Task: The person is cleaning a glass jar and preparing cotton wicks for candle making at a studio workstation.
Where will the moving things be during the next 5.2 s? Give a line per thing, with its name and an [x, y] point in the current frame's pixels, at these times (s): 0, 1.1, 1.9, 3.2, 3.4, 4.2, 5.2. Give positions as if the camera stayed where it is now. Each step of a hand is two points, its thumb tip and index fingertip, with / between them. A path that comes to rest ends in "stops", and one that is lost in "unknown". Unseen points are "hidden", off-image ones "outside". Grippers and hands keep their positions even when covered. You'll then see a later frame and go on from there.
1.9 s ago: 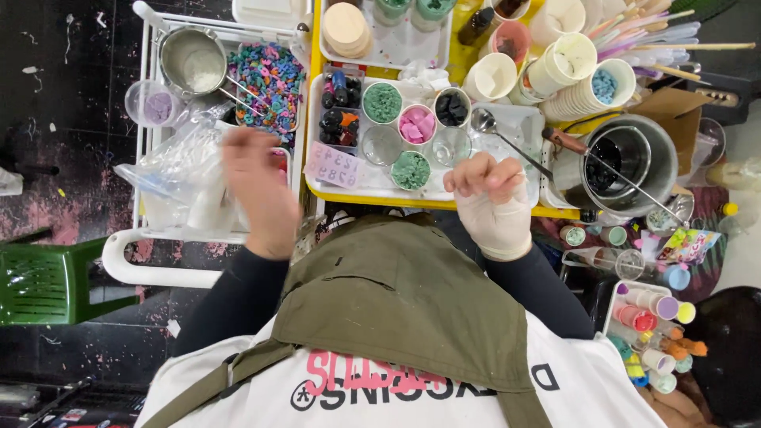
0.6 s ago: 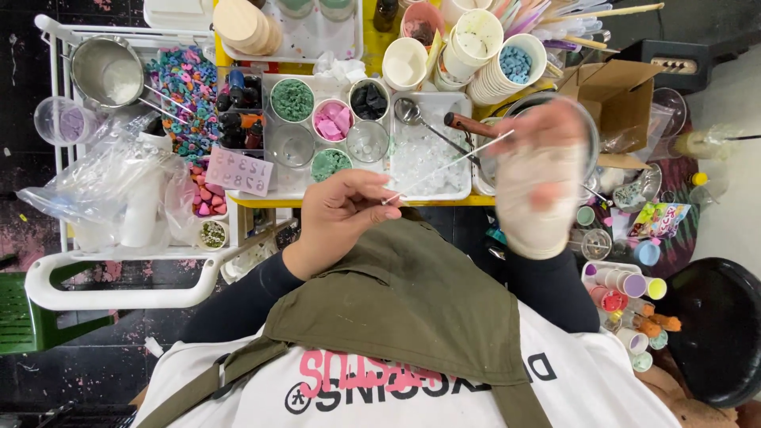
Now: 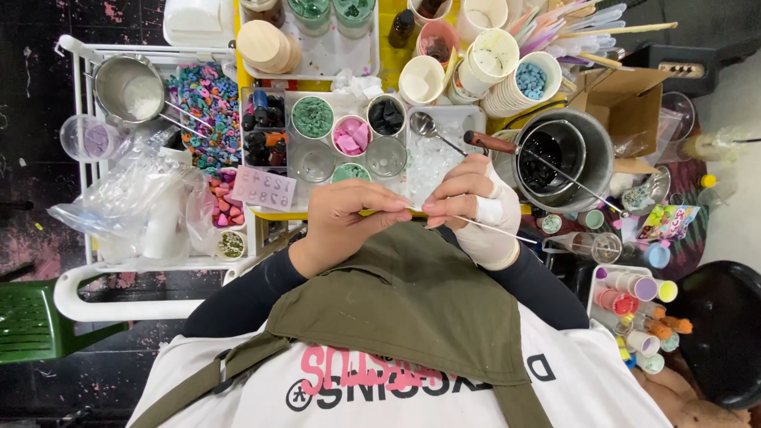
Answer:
white candle wick: [471, 222] [401, 220] [493, 188] [476, 233] [446, 230] [427, 235] [425, 232]
clear glass jar: [385, 158] [385, 158] [377, 152] [421, 205] [418, 203] [414, 208] [412, 206]
left hand: [402, 215]/[401, 203] [359, 218]/[360, 211] [393, 176]/[359, 134] [434, 204]/[419, 165] [434, 209]/[414, 165] [431, 206]/[409, 170] [431, 206]/[409, 169]
right hand: [417, 228]/[427, 208] [409, 237]/[412, 205] [486, 189]/[496, 182] [444, 222]/[460, 212] [423, 211]/[437, 207] [414, 218]/[423, 212] [409, 215]/[422, 209]

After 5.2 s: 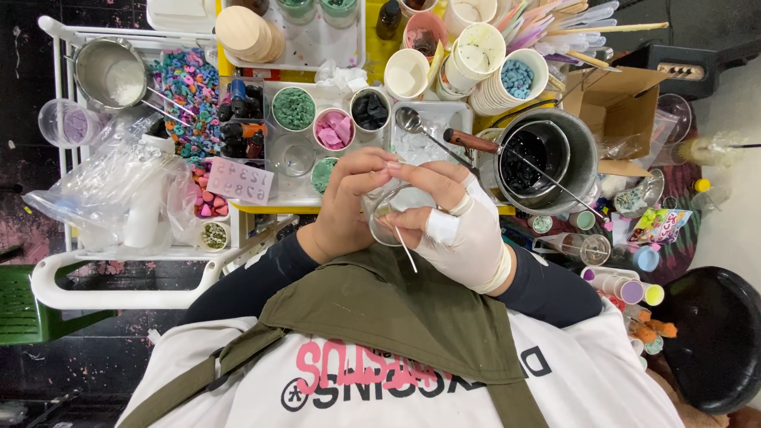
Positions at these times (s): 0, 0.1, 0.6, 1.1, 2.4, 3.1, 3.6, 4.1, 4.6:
white candle wick: [402, 240] [403, 240] [409, 220] [402, 228] [412, 237] [420, 201] stops
clear glass jar: [395, 210] [396, 210] [403, 207] [396, 209] [397, 213] [390, 190] [389, 197] [402, 203] [397, 200]
left hand: [411, 212]/[386, 175] [413, 212]/[386, 175] [417, 215]/[401, 178] [406, 222]/[397, 172] [413, 231]/[402, 180] [395, 226]/[395, 148] [324, 151]/[387, 158] [343, 148]/[392, 167] [345, 150]/[394, 165]
right hand: [387, 222]/[398, 217] [388, 219]/[399, 216] [392, 239]/[406, 187] [391, 230]/[406, 188] [398, 234]/[405, 202] [399, 216]/[410, 183] [407, 201]/[385, 180] [397, 231]/[386, 193] [395, 242]/[373, 199]

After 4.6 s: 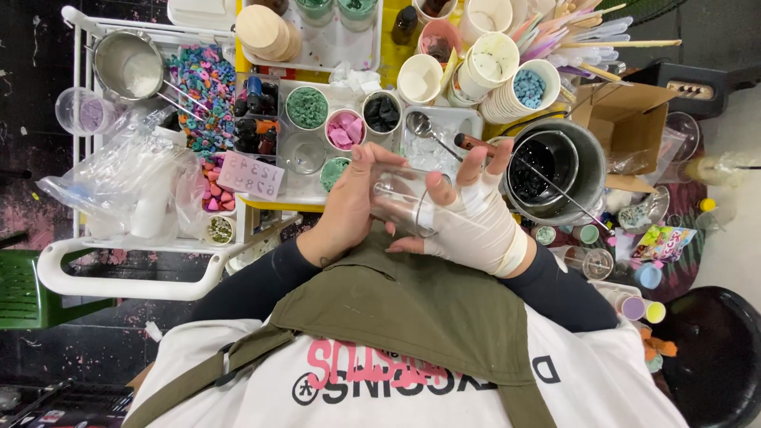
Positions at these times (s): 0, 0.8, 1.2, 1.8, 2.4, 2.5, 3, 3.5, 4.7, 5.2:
white candle wick: [430, 204] [437, 190] [421, 237] [420, 238] [422, 231] [419, 234] [419, 225] [425, 216] [394, 195] [406, 179]
left hand: [355, 148]/[402, 165] [352, 157]/[390, 152] [380, 143]/[401, 175] [382, 149]/[406, 183] [385, 153]/[403, 186] [385, 152]/[401, 185] [380, 151]/[397, 176] [384, 149]/[404, 162] [368, 147]/[393, 170] [276, 124]/[312, 114]
right hand: [399, 241]/[380, 197] [391, 217]/[388, 157] [405, 224]/[385, 178] [402, 225]/[388, 187] [400, 243]/[384, 191] [400, 250]/[389, 192] [392, 254]/[373, 197] [391, 227]/[388, 176] [386, 257]/[402, 156] [396, 214]/[408, 146]

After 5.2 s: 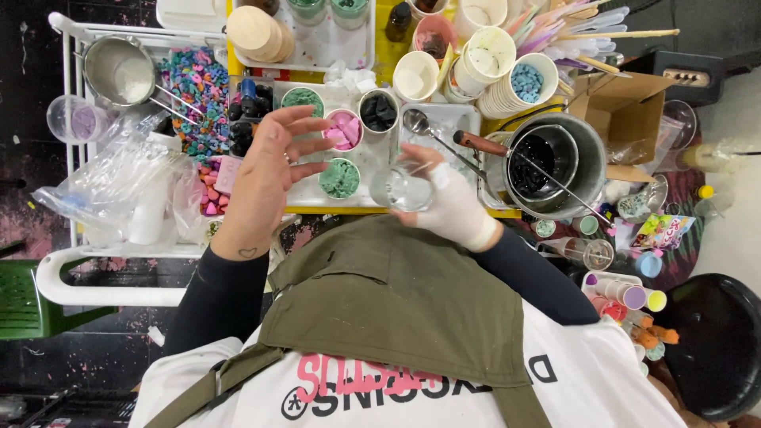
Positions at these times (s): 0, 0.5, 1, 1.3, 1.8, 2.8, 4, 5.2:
white candle wick: [407, 176] [385, 149] [410, 161] [415, 166] [415, 168] [366, 154] hidden hidden
clear glass jar: [401, 187] [384, 157] [400, 174] [405, 180] [411, 175] [363, 161] stops
clear glass jar: [300, 153] [300, 153] hidden hidden hidden hidden [317, 174] [327, 171]
paper cup of green wax pieces: [340, 178] [340, 178] [341, 174] [346, 175] [351, 179] [274, 139] [264, 145] [237, 133]
left hand: [276, 125]/[311, 113] [316, 174]/[315, 165] [350, 201]/[326, 155] [350, 201]/[327, 152] [350, 199]/[336, 155] [299, 162]/[255, 114] [286, 170]/[249, 117] [261, 164]/[220, 108]
right hand: [398, 212]/[408, 143] [376, 181]/[378, 123] [400, 201]/[402, 130] [404, 205]/[406, 140] [402, 200]/[406, 139] [362, 186]/[358, 130] [338, 191]/[335, 185] [302, 116]/[285, 55]

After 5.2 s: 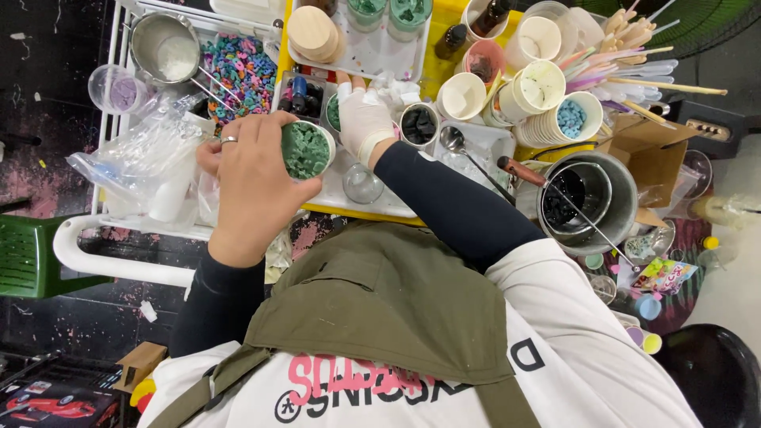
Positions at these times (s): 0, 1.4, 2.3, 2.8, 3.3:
paper cup of green wax pieces: [304, 150] [366, 118] [379, 118] stops
left hand: [316, 179]/[291, 122] [364, 142]/[360, 91] [373, 116]/[375, 114] [391, 118]/[374, 135] [391, 217]/[360, 166]
right hand: [347, 129]/[343, 70] [455, 223]/[442, 198] [474, 233]/[464, 219] [482, 243]/[471, 230] [442, 203]/[443, 188]

